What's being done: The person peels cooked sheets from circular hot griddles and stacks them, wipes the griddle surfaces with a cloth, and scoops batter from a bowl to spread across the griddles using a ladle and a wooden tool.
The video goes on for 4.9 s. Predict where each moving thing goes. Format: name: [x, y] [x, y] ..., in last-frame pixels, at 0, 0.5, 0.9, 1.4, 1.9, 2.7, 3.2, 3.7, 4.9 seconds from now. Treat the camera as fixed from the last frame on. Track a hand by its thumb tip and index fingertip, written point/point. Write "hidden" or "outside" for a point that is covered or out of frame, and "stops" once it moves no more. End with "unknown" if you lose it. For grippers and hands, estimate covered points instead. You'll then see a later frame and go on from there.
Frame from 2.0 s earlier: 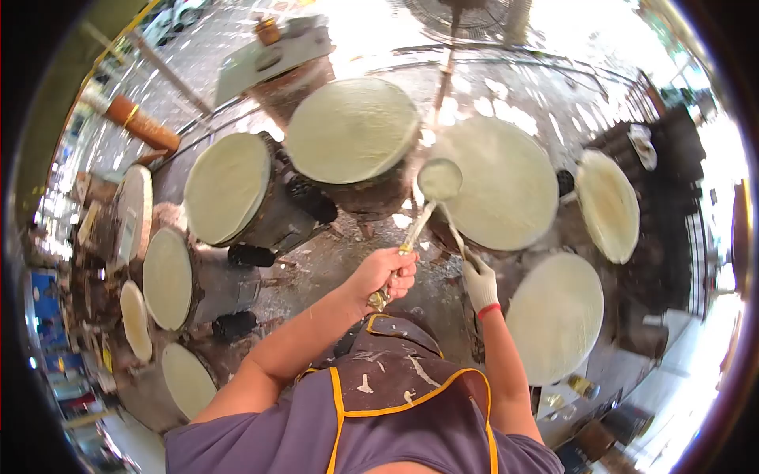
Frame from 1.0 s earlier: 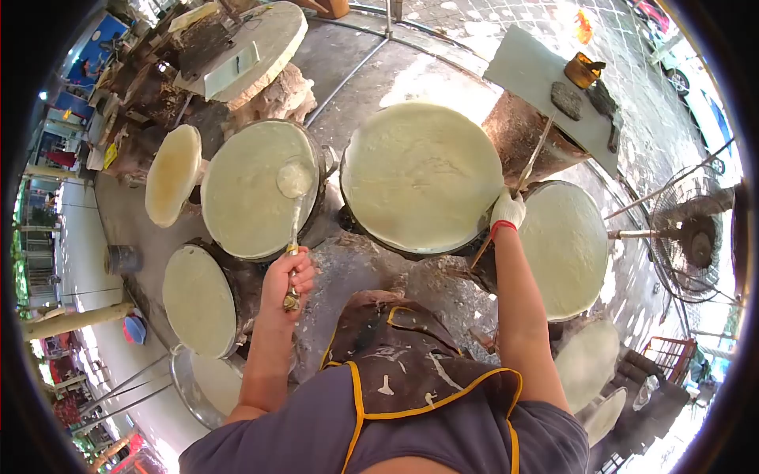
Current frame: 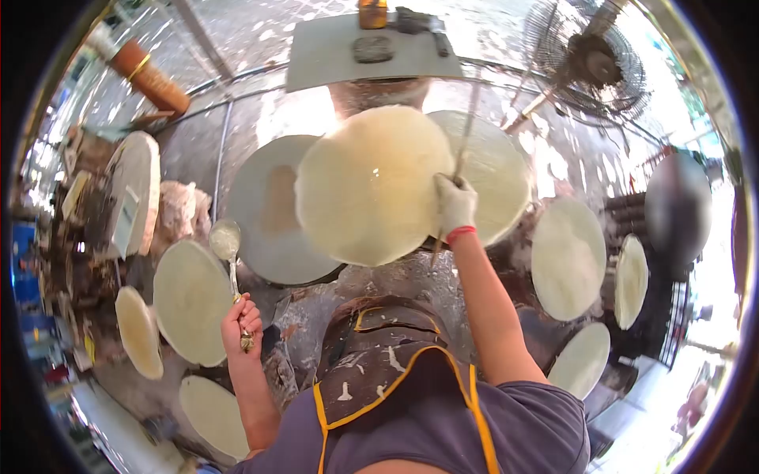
long-handled metal ladle: [234, 278] [306, 236] [299, 240] [278, 252] [279, 252] [299, 253] [299, 261] [315, 263] [556, 272]
long wooden batter spreader: [458, 169] [538, 201] [529, 188] [517, 168] [532, 170] [510, 133] [535, 215] [491, 119] [664, 283]
large round cooked crepe: [375, 185] [461, 180] [457, 170] [451, 158] [455, 155] [445, 152] [462, 179] [431, 139] [657, 279]
large round cooked crepe: [486, 178] [476, 179] [468, 180] [457, 181] [456, 185] [447, 163] [441, 156] [436, 149] [662, 286]
left hand: [239, 300]/[244, 294] [303, 267]/[312, 263] [299, 268]/[307, 263] [279, 277]/[287, 272] [279, 278]/[286, 274] [298, 282]/[307, 276] [303, 287]/[310, 283] [316, 291]/[324, 287] [546, 296]/[550, 294]
right hand: [439, 178]/[440, 179] [528, 202]/[532, 206] [520, 181]/[521, 185] [516, 151]/[518, 155] [527, 153]/[529, 156] [502, 107]/[506, 115] [522, 206]/[524, 209] [490, 85]/[495, 89] [666, 291]/[666, 286]

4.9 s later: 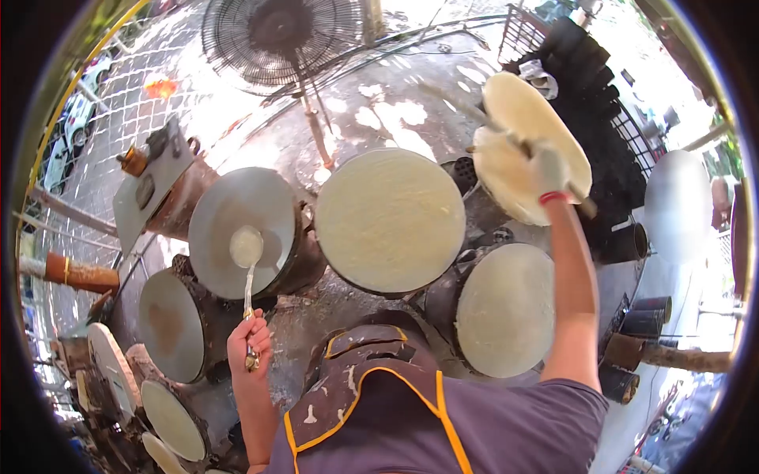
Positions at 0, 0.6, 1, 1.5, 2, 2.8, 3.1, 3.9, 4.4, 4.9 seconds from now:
long-handled metal ladle: [249, 288] [271, 304] [244, 387] [235, 448] [221, 450] [257, 431] [260, 429] [257, 430] [254, 436] [242, 464]
long wooden batter spreader: [516, 145] [487, 191] [251, 408] [262, 464] [245, 462] [270, 441] [274, 439] [271, 440] [270, 445] [263, 470]
large round cooked crepe: [531, 142] [514, 174] stops
left hand: [249, 317]/[258, 311] [271, 337]/[281, 329] [254, 410]/[265, 409] [251, 462]/[255, 459] [235, 462]/[237, 458] [264, 440]/[268, 435] [268, 439]/[271, 433] [266, 440]/[269, 434] [264, 445]/[267, 439] [256, 470]/[258, 464]
right hand: [528, 152]/[524, 145] [485, 208]/[495, 189] [263, 406]/[245, 372] [261, 301]/[264, 306] [260, 276]/[263, 277] [296, 290]/[294, 293] [295, 286]/[291, 288] [298, 283]/[295, 286] [298, 282]/[295, 286] [242, 354]/[245, 358]

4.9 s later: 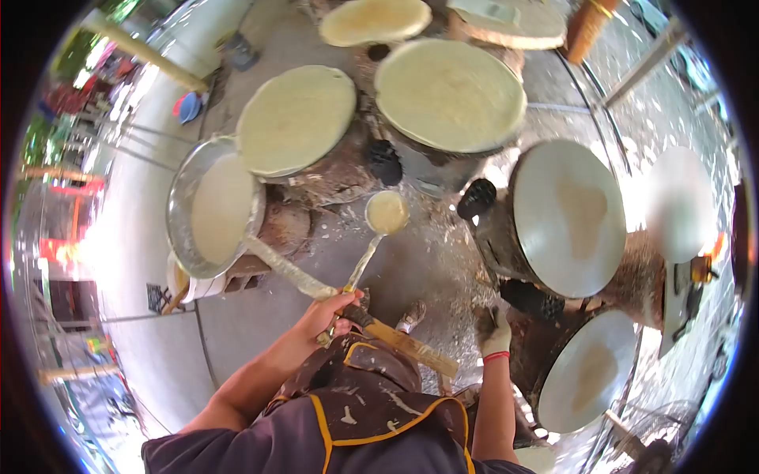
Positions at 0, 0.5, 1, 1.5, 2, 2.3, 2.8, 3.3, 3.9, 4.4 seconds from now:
long-handled metal ladle: [366, 257] [219, 247] [189, 250] [198, 233] [85, 181] [140, 223] [420, 355] [596, 430] [622, 383] [639, 358]
long wooden batter spreader: [347, 309] [223, 275] [219, 201] [212, 232] [119, 163] [188, 200] [468, 404] [547, 454] [557, 439] [595, 411]
left hand: [351, 294]/[360, 297] [226, 273]/[231, 279] [194, 261]/[194, 265] [203, 239]/[200, 245] [92, 203]/[93, 204] [148, 238]/[144, 247] [404, 374]/[388, 373] [566, 435]/[571, 427] [612, 369]/[615, 368] [625, 336]/[636, 338]
right hand: [501, 313]/[494, 310] [231, 285]/[231, 262] [221, 205]/[226, 199] [210, 226]/[214, 231] [120, 161]/[119, 174] [192, 205]/[196, 206] [455, 436]/[468, 421] [536, 457]/[540, 450] [560, 432]/[559, 432] [589, 417]/[588, 413]

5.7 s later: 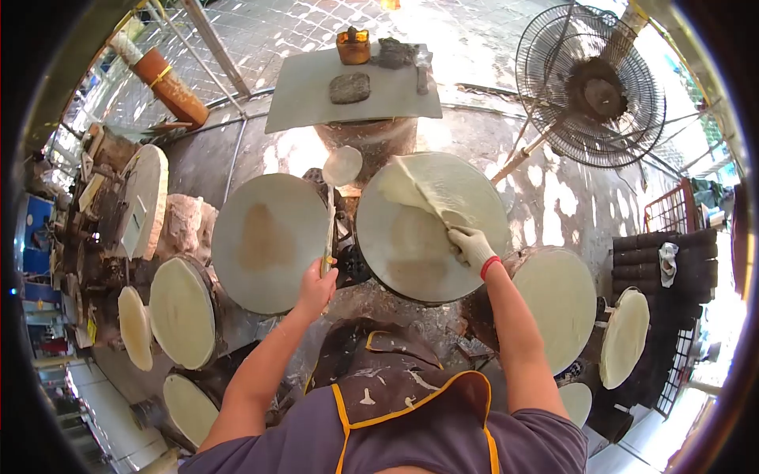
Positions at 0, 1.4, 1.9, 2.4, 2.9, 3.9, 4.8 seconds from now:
long-handled metal ladle: [331, 213] [371, 306] [299, 291] [208, 303] [229, 332] hidden [365, 346]
long wooden batter spreader: [448, 225] [486, 264] [364, 312] [359, 302] [385, 320] [488, 294] [469, 278]
left hand: [335, 271]/[335, 263] [355, 364]/[348, 347] [288, 348]/[286, 331] [219, 350]/[224, 341] [242, 379]/[244, 368] unknown
right hand: [458, 235]/[454, 231] [483, 272]/[477, 268] [369, 322]/[368, 312] [349, 304]/[355, 301] [377, 330]/[376, 328] [484, 313]/[488, 304] [472, 287]/[473, 276]

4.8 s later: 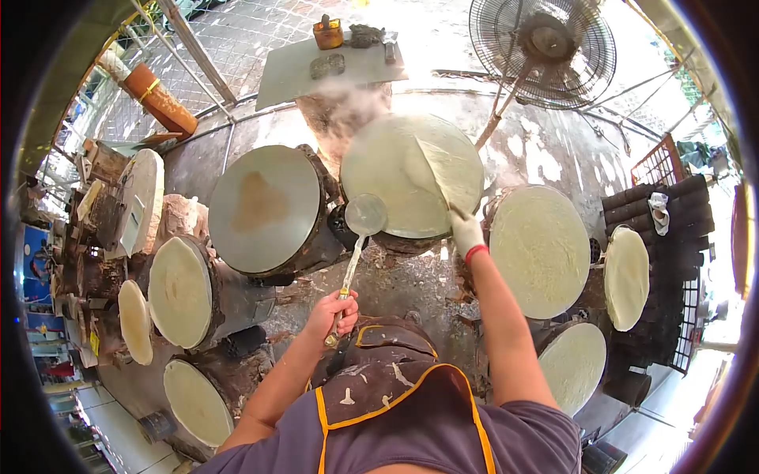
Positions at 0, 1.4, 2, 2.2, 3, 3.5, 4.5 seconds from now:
long-handled metal ladle: [353, 261] [341, 239] [262, 198] [247, 189] [208, 203] [197, 221] [165, 272]
long wooden batter spreader: [451, 205] [418, 243] [309, 220] [291, 213] [282, 205] [243, 207] [239, 215]
left hand: [350, 300]/[354, 295] [338, 270]/[348, 268] [265, 229]/[262, 225] [242, 222]/[242, 215] [198, 243]/[199, 221] [185, 262]/[188, 244] [185, 293]/[185, 288]
right hand: [455, 212]/[455, 204] [426, 253]/[424, 244] [315, 240]/[322, 229] [292, 224]/[301, 216] [273, 215]/[281, 208] [246, 211]/[254, 209] [248, 209]/[252, 211]

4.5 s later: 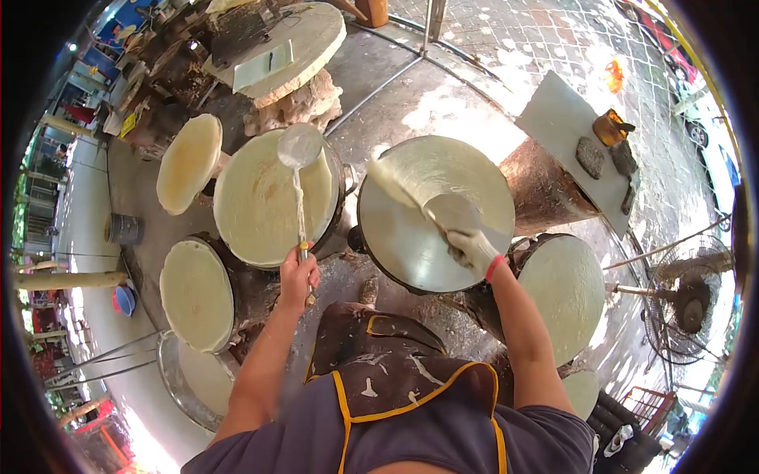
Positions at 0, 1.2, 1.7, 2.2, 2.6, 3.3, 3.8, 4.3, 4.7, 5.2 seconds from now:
long-handled metal ladle: [299, 204] [299, 299] [265, 306] [218, 312] [226, 321] [313, 360] [348, 359] [325, 336] [336, 333] [365, 345]
long wooden batter spreader: [436, 225] [454, 254] [452, 310] [352, 298] [372, 308] [438, 321] [475, 319] [478, 298] [473, 280] [484, 265]
left hand: [312, 256]/[312, 245] [319, 343]/[319, 329] [275, 347]/[280, 335] [221, 348]/[226, 341] [227, 355]/[230, 349] [309, 395]/[316, 388] [344, 398]/[350, 388] [319, 377]/[325, 368] [331, 372]/[334, 364] [358, 379]/[362, 375]
right hand: [456, 236]/[451, 234] [474, 248]/[469, 251] [449, 317]/[445, 312] [347, 305]/[357, 299] [370, 313]/[375, 307] [441, 333]/[443, 326] [471, 334]/[473, 327] [476, 301]/[484, 290] [477, 296]/[480, 285] [487, 279]/[487, 269]

